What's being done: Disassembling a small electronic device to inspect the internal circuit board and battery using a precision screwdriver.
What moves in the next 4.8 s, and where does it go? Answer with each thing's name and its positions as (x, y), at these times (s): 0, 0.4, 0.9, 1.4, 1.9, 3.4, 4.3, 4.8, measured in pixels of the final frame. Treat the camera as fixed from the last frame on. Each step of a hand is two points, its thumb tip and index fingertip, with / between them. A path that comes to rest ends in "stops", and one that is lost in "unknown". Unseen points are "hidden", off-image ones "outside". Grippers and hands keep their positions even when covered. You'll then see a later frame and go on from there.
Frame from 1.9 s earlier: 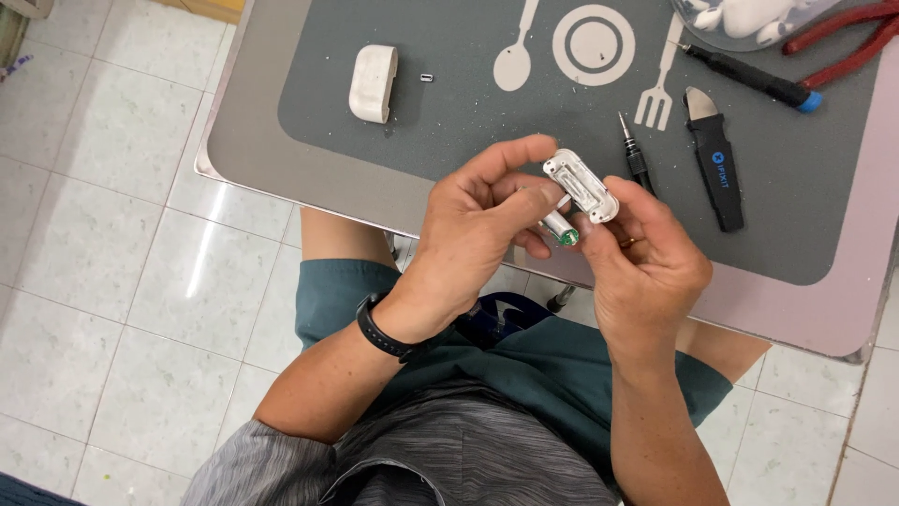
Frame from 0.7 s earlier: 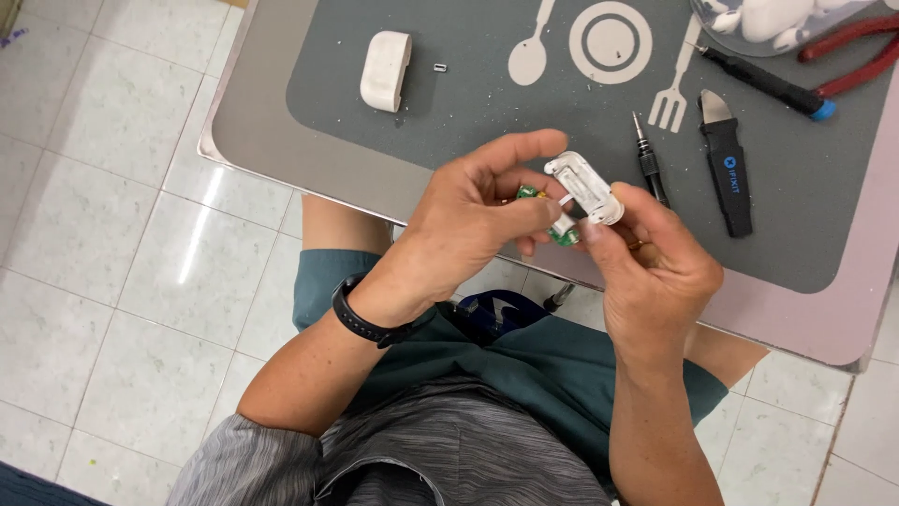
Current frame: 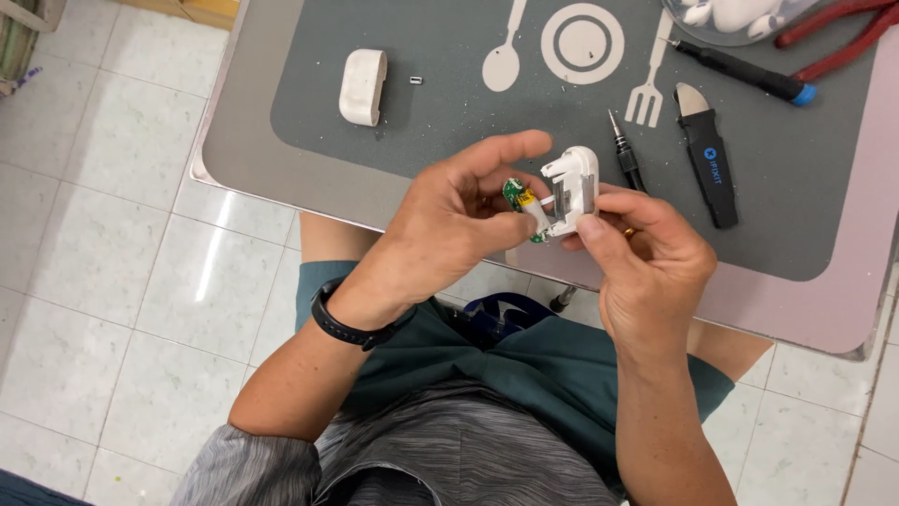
white earbud case insert with green circuit board and battery: (560, 195) (568, 195) (572, 193) (579, 197) (599, 235) (570, 206) (572, 215) (569, 227)
left hand: (535, 222)/(551, 142) (537, 216)/(545, 160) (562, 215)/(524, 210) (544, 213)/(550, 186) (576, 215)/(598, 191) (553, 207)/(563, 177) (558, 222)/(575, 193) (553, 234)/(575, 205)
right hand: (582, 218)/(595, 199) (585, 218)/(605, 186) (583, 224)/(610, 185) (569, 226)/(595, 220) (617, 228)/(600, 216) (578, 221)/(564, 205) (580, 230)/(570, 200) (578, 238)/(583, 197)

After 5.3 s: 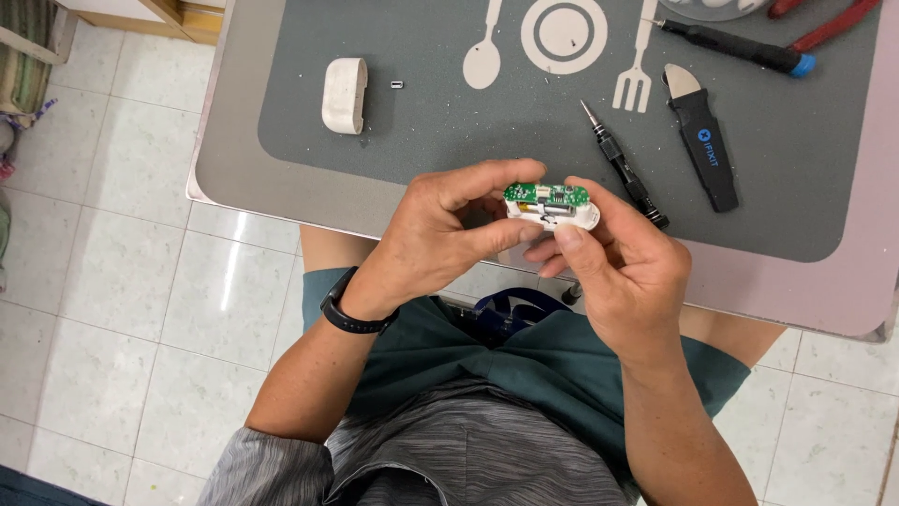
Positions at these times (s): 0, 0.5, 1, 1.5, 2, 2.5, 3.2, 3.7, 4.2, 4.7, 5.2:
white earbud case insert with green circuit board and battery: (551, 207) (546, 200) (551, 212) (534, 205) (536, 195) (531, 192) (530, 196) (533, 180) stops
black precision screwdriver with silver rings: (621, 163) (621, 163) (621, 163) (621, 163) (621, 163) (621, 163) (621, 163) (621, 163) (642, 134) (668, 77) (671, 50)
left hand: (532, 230)/(541, 170) (529, 230)/(537, 167) (527, 218)/(543, 200) (511, 212)/(531, 187) (517, 207)/(528, 187) (516, 205)/(525, 182) (516, 206)/(523, 178) (515, 196)/(521, 164) (515, 190)/(522, 162) stops
right hand: (562, 229)/(568, 184) (556, 214)/(548, 194) (553, 219)/(550, 202) (554, 218)/(578, 170) (567, 198)/(565, 182) (565, 202)/(561, 182) (568, 201)/(559, 185) (633, 191)/(668, 163) (648, 152)/(652, 151) (659, 47)/(668, 66) (656, 54)/outside

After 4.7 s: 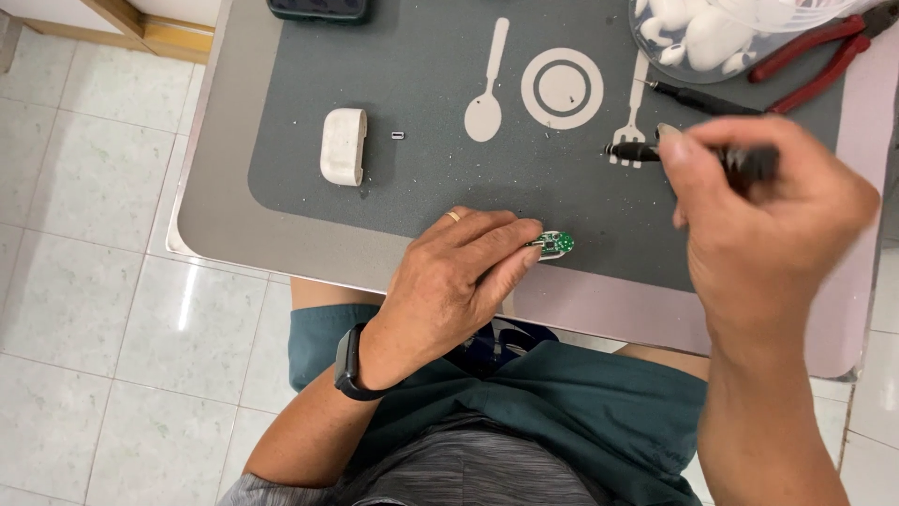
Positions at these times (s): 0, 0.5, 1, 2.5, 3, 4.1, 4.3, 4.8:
black precision screwdriver with silver rings: (681, 156) (679, 126) (636, 98) (696, 270) (697, 284) stops
left hand: (534, 256)/(540, 229) (533, 258)/(537, 226) (536, 256)/(540, 225) (544, 261)/(554, 238) stops
right hand: (672, 127)/(680, 145) (663, 127)/(699, 69) (633, 97)/(661, 38) (695, 271)/(787, 240) (693, 279)/(787, 261) (681, 279)/(781, 265) (689, 279)/(784, 262) (693, 264)/(771, 242)

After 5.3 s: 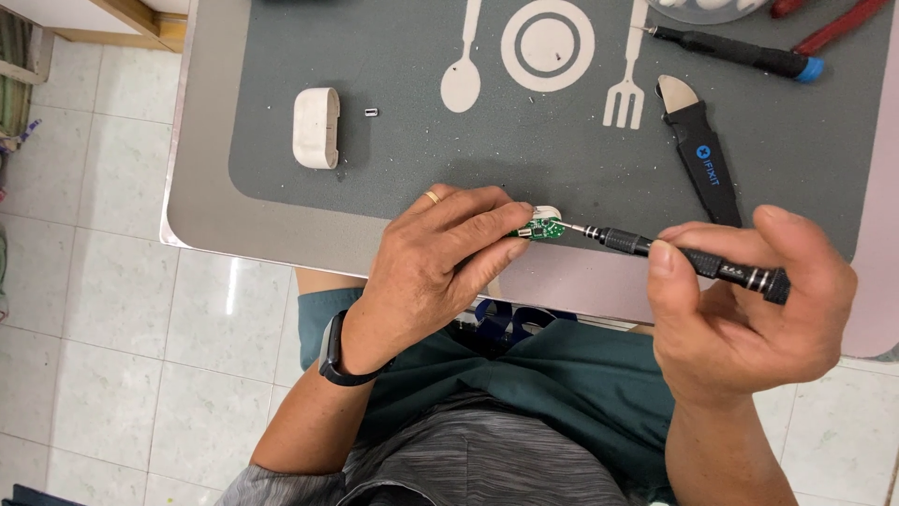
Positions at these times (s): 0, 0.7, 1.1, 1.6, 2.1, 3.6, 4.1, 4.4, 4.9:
black precision screwdriver with silver rings: (673, 254) (672, 243) (675, 246) (677, 247) (675, 251) (674, 247) (674, 247) (673, 247) (659, 238)
left hand: (519, 242)/(528, 212) (516, 242)/(520, 209) (518, 243)/(524, 206) (518, 240)/(524, 207) (518, 242)/(524, 208) (511, 229)/(545, 210) stops
right hand: (667, 233)/(766, 218) (685, 240)/(792, 197) (684, 240)/(794, 202) (684, 241)/(792, 205) (685, 241)/(791, 213) (687, 233)/(779, 206) (687, 233)/(778, 205) (686, 234)/(773, 203) (655, 206)/(686, 181)

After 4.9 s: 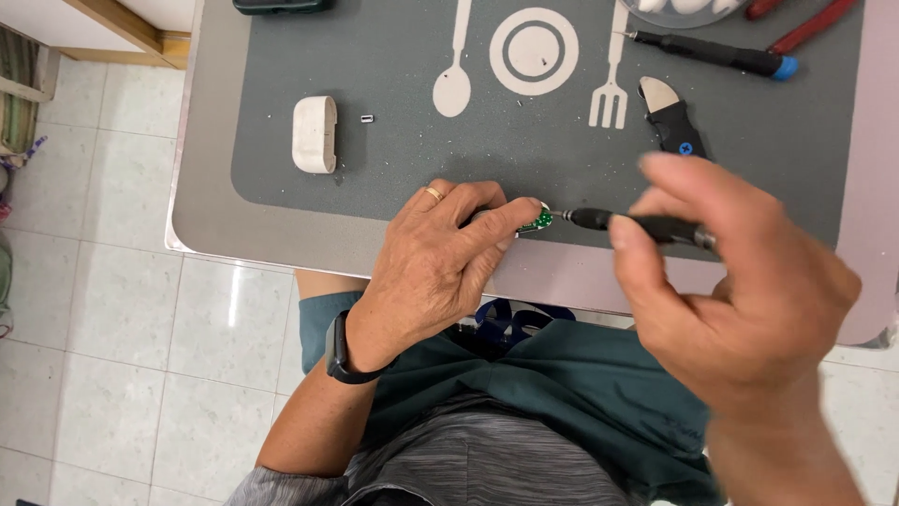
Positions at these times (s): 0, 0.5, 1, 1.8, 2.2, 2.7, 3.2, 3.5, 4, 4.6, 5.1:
white earbud case insert with green circuit board and battery: (537, 219) (516, 225) (521, 237) (517, 242) (515, 242) (516, 247) (522, 245) (520, 243) (525, 245) (527, 249) (522, 254)
black precision screwdriver with silver rings: (639, 226) (570, 182) (587, 199) (569, 222) (561, 219) (569, 235) (569, 231) (563, 227) (568, 225) (562, 232) (558, 237)
left hand: (496, 223)/(533, 204) (496, 235)/(509, 200) (503, 256)/(516, 224) (503, 259)/(515, 227) (500, 259)/(512, 227) (503, 265)/(517, 228) (505, 258)/(518, 229) (506, 263)/(517, 225) (506, 251)/(518, 233) stops
right hand: (635, 197)/(661, 171) (549, 180)/(526, 144) (543, 182)/(556, 171) (546, 194)/(523, 186) (542, 182)/(510, 173) (522, 222)/(516, 181) (540, 217)/(506, 180) (553, 217)/(516, 169) (562, 208)/(508, 163) (563, 210)/(489, 184) (551, 218)/(506, 183)

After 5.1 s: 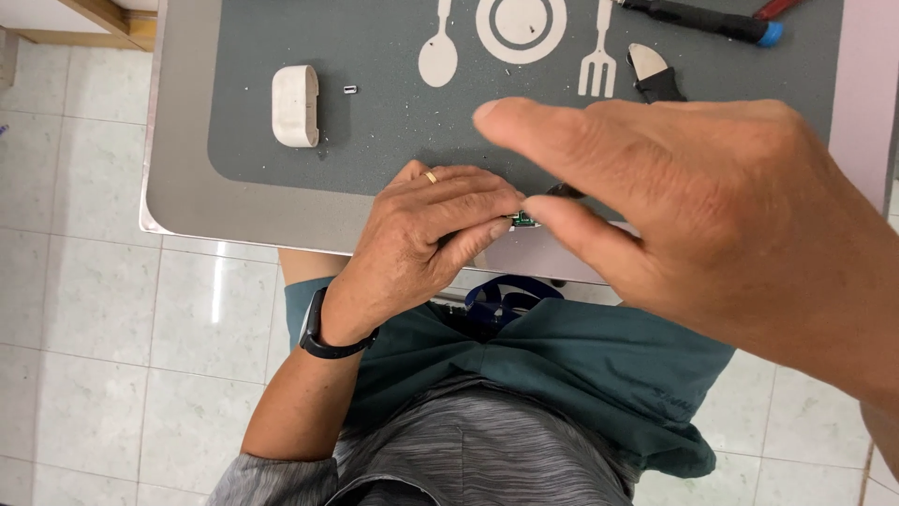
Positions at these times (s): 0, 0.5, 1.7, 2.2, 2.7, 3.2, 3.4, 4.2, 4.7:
white earbud case insert with green circuit board and battery: (521, 219) (519, 223) (516, 216) (518, 212) (523, 208) (516, 204) stops
black precision screwdriver with silver rings: (562, 193) hidden hidden hidden hidden (594, 164) (595, 153) (578, 157) (574, 150)
left hand: (505, 221)/(520, 203) (506, 226)/(523, 208) (490, 223)/(516, 192) (493, 225)/(502, 196) (491, 216)/(501, 200) (484, 222)/(504, 212) stops
right hand: (553, 175)/(508, 135) (549, 187)/(501, 131) (534, 179)/(510, 152) (544, 173)/(512, 136) (552, 176)/(517, 129) (571, 148)/(529, 99) (555, 148)/(533, 73) (572, 133)/(513, 89) (553, 129)/(517, 71)

